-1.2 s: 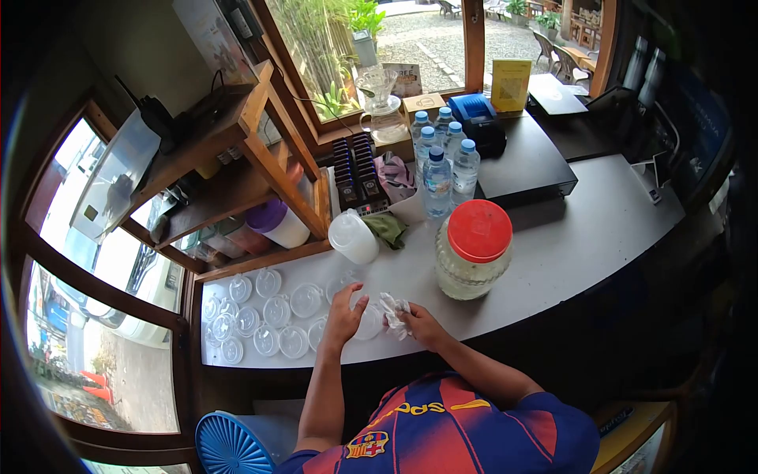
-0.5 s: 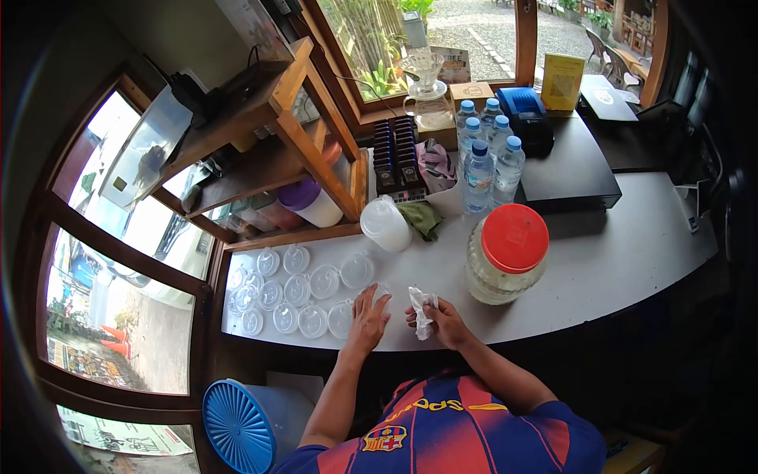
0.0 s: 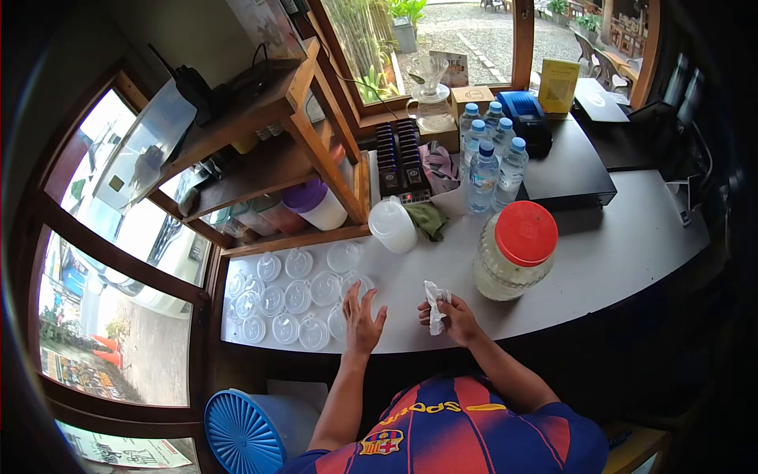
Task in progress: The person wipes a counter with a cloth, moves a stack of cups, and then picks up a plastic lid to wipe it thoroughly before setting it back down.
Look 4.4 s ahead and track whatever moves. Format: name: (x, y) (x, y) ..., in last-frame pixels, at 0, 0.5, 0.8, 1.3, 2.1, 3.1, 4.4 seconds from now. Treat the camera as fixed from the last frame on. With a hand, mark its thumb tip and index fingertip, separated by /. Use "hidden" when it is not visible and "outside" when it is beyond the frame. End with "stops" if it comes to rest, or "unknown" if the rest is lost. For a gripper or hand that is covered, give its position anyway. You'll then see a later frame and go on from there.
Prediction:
crumpled white wiping cloth: (436, 307) (436, 305) (434, 307) (431, 313) (425, 311) (353, 389) (412, 330)
clear round plastic lid: hidden hidden hidden (390, 217) (354, 296) (329, 410) (357, 339)
left hand: (385, 309)/(373, 290) (339, 330)/(323, 319) (350, 318)/(330, 308) (409, 228)/(371, 197) (351, 297)/(324, 277) (326, 412)/(311, 386) (354, 337)/(346, 324)
right hand: (439, 301)/(427, 299) (440, 300)/(429, 299) (439, 302)/(428, 301) (433, 309)/(430, 304) (428, 306)/(423, 298) (361, 375)/(357, 375) (436, 315)/(406, 315)

